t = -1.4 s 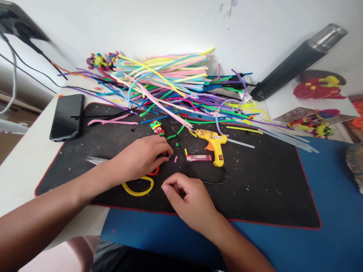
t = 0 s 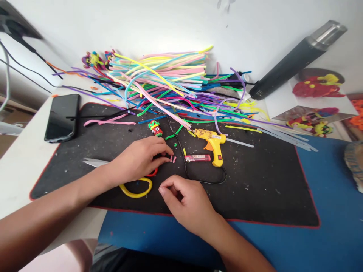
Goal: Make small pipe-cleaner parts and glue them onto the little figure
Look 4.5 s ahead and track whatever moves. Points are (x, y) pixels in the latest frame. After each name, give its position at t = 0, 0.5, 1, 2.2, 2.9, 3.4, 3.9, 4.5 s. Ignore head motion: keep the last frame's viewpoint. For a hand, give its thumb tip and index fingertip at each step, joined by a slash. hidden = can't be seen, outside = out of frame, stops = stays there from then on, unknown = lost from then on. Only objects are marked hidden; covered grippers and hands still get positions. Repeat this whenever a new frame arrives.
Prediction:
tiny pink pipe-cleaner piece: (171, 157) (172, 159) hidden (168, 169) (168, 180) (170, 186) (171, 188) (166, 174)
left hand: (169, 157)/(171, 158) (172, 156)/(174, 156) (173, 157)/(172, 160) (168, 179)/(162, 176) (169, 184)/(170, 179) (171, 187)/(168, 185) (173, 189)/(168, 185) (166, 179)/(160, 175)
right hand: (162, 190)/(160, 195) (163, 188)/(161, 193) (164, 187)/(162, 193) (167, 177)/(169, 180) (169, 184)/(172, 187) (171, 188)/(171, 192) (171, 189)/(170, 196) (227, 159)/(223, 163)

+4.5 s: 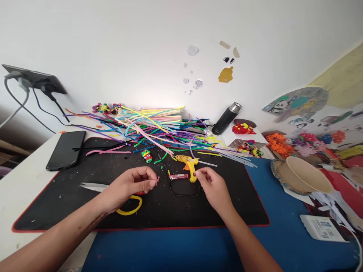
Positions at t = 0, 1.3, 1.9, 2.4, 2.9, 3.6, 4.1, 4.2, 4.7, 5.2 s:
yellow hot glue gun: (190, 163) (195, 163) (196, 158) (195, 150) (197, 158) stops
tiny pink pipe-cleaner piece: (157, 182) (167, 144) (155, 154) (170, 149) (170, 148) (172, 149) stops
left hand: (158, 183)/(152, 185) (172, 143)/(165, 146) (155, 152)/(151, 155) (171, 145)/(168, 148) (171, 144)/(167, 148) (175, 147)/(170, 149) stops
right hand: (196, 171)/(196, 176) (197, 169)/(201, 171) (199, 167)/(194, 171) (189, 155)/(182, 154) (194, 157)/(183, 168) (191, 161)/(183, 173) (192, 160)/(185, 178) (192, 160)/(185, 179) (191, 160)/(187, 182) (190, 161)/(188, 184)

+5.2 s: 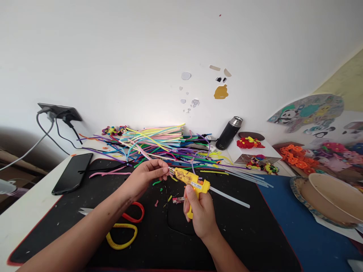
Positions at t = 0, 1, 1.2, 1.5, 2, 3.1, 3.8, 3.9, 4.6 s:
yellow hot glue gun: (195, 184) (194, 184) (193, 183) (193, 183) (192, 184) (207, 189) stops
tiny pink pipe-cleaner piece: (169, 172) (168, 169) (167, 170) (167, 169) (166, 169) (165, 174) (167, 178) (168, 181) (169, 192)
left hand: (170, 169)/(166, 171) (169, 166)/(165, 170) (168, 166)/(165, 170) (168, 167)/(165, 170) (167, 166)/(163, 169) (165, 169)/(163, 170) (167, 177)/(166, 177) (168, 182)/(166, 181) (169, 193)/(168, 190)
right hand: (188, 184)/(186, 212) (187, 185)/(188, 215) (187, 185)/(188, 215) (187, 185)/(187, 212) (185, 185)/(187, 213) (208, 183)/(198, 192) (191, 198)/(193, 206) (183, 193)/(183, 200) (171, 192)/(172, 196)

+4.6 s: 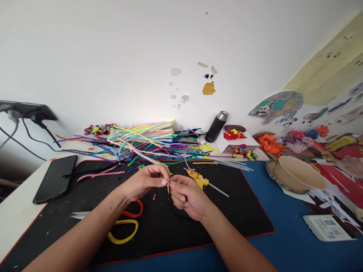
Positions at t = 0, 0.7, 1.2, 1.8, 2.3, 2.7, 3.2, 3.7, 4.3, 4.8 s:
small red and green pipe-cleaner figure: hidden (145, 168) (145, 168) (151, 171) (157, 172) (170, 177) (172, 178) (174, 179) stops
tiny pink pipe-cleaner piece: (168, 183) (169, 187) (175, 171) (172, 172) (170, 175) (169, 176) (168, 179) stops
left hand: (168, 184)/(167, 182) (170, 187)/(168, 187) (142, 163)/(137, 165) (149, 167)/(142, 170) (155, 169)/(151, 167) (163, 176)/(160, 172) (165, 178)/(162, 174) stops
right hand: (170, 182)/(171, 186) (169, 187)/(171, 189) (176, 172)/(176, 176) (172, 171)/(174, 176) (170, 175)/(173, 181) (170, 177)/(173, 182) (169, 179)/(173, 185) stops

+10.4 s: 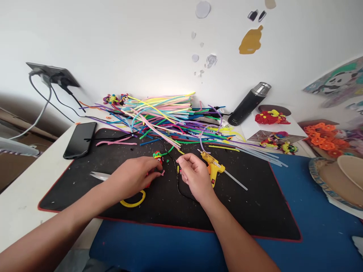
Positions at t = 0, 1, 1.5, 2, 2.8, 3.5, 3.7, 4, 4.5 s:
tiny pink pipe-cleaner piece: (177, 161) (174, 163) (169, 166) (171, 166) (170, 165) (168, 168) (168, 168) stops
tiny pink pipe-cleaner piece: (163, 173) (167, 175) (167, 165) (168, 163) (168, 164) (168, 166) stops
left hand: (158, 173)/(160, 174) (166, 173)/(163, 175) (168, 163)/(164, 167) (169, 163)/(165, 167) (170, 162)/(162, 167) (171, 163)/(163, 168) (170, 163)/(163, 168) (170, 164)/(164, 167) (167, 167)/(163, 171)
right hand: (179, 157)/(179, 164) (175, 160)/(176, 167) (170, 164)/(171, 170) (172, 164)/(174, 171) (172, 163)/(172, 169) (168, 167)/(170, 172) (168, 166)/(170, 172) (168, 167)/(170, 173) (165, 170)/(169, 176)

